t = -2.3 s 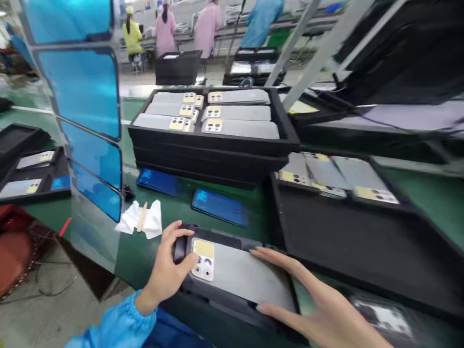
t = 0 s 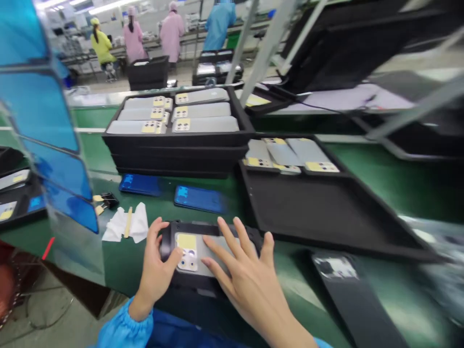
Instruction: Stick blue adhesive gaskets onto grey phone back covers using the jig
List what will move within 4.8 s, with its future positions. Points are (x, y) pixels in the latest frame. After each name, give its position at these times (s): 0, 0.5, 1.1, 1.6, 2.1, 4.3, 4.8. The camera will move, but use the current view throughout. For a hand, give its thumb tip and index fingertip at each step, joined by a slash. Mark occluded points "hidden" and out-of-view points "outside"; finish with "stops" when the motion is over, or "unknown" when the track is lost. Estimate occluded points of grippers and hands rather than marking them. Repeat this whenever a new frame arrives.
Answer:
grey phone back cover: (212, 255) (207, 244) (192, 316) (145, 301) (149, 305) hidden (192, 343)
left hand: (177, 247)/(166, 227) (176, 251)/(158, 235) (143, 341)/(141, 269) (116, 257)/(143, 240) (116, 261)/(150, 244) unknown
right hand: (207, 255)/(203, 239) (233, 232)/(228, 232) outside outside outside unknown

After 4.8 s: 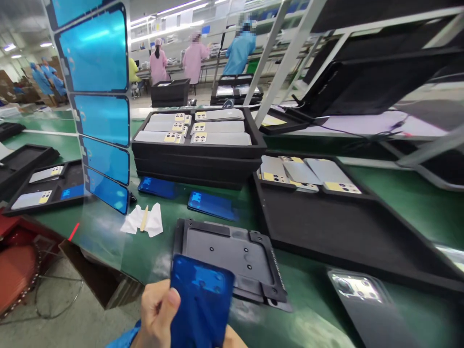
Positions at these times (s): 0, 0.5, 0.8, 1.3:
grey phone back cover: (200, 304) (208, 279) (203, 278) (210, 271)
left hand: (169, 279)/(161, 311) (181, 260)/(177, 287) (173, 248)/(166, 274) (156, 254)/(200, 267)

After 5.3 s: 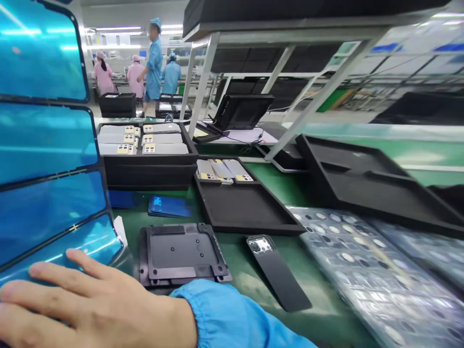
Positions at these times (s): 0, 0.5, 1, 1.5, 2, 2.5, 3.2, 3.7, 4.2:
grey phone back cover: (278, 272) (278, 272) (278, 272) (278, 272) (278, 272) (275, 268) (290, 276) (213, 303) (225, 310)
clear sheet of blue gaskets: (47, 150) (59, 178) (71, 206) stops
blue adhesive gasket: (65, 256) (103, 227) (195, 249) (189, 253) (182, 249) (184, 249) (189, 246) stops
right hand: (29, 325)/outside (135, 246)/(104, 240) (213, 249)/(222, 226) (210, 251)/(208, 233) (199, 266)/(193, 254) (261, 271)/(270, 270) (266, 276)/(291, 266) (262, 323)/(246, 327) outside/(239, 311)

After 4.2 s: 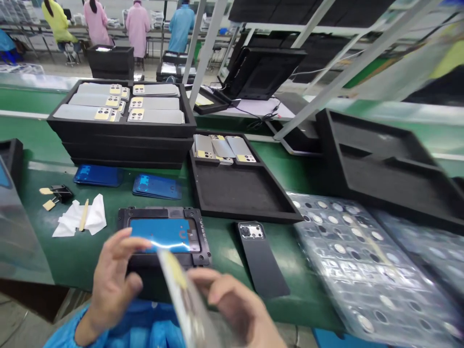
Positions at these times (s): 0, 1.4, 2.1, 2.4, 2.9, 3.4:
grey phone back cover: (190, 309) (163, 238) (161, 234) stops
left hand: (138, 270)/(127, 231) (132, 230)/(122, 217) (131, 226)/(121, 213) (131, 225)/(123, 214) stops
right hand: outside/(206, 307) (186, 253)/(177, 223) (183, 253)/(172, 220) (182, 254)/(170, 218) (167, 256)/(159, 223) (178, 231)/(183, 217)

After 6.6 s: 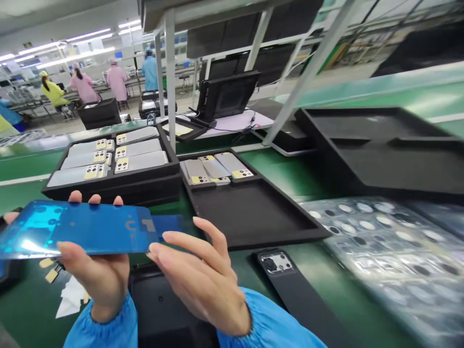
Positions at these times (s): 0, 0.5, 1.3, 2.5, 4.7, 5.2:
grey phone back cover: hidden (144, 240) (116, 245) (118, 220) (155, 229) (159, 238)
blue adhesive gasket: hidden (144, 240) (116, 245) (118, 220) (155, 229) (159, 238)
right hand: (166, 257)/(155, 265) (179, 223)/(180, 215) (175, 216)/(175, 227) (148, 261)/(150, 280) (158, 235)/(156, 227) (173, 272)/(163, 255)

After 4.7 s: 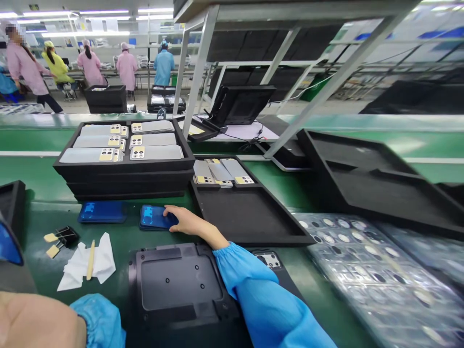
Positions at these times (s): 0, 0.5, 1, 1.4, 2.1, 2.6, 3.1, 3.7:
grey phone back cover: (160, 217) (164, 225) stops
clear sheet of blue gaskets: (11, 261) (11, 261) (11, 261) outside (2, 232) (53, 214) (37, 202) (22, 213)
blue adhesive gasket: (160, 217) (164, 225) stops
blue adhesive gasket: (9, 244) (9, 244) (9, 244) outside outside outside outside (206, 275)
right hand: (163, 223)/(161, 215) (184, 254)/(175, 238) outside/(186, 319) outside outside outside outside (198, 278)/(241, 252)

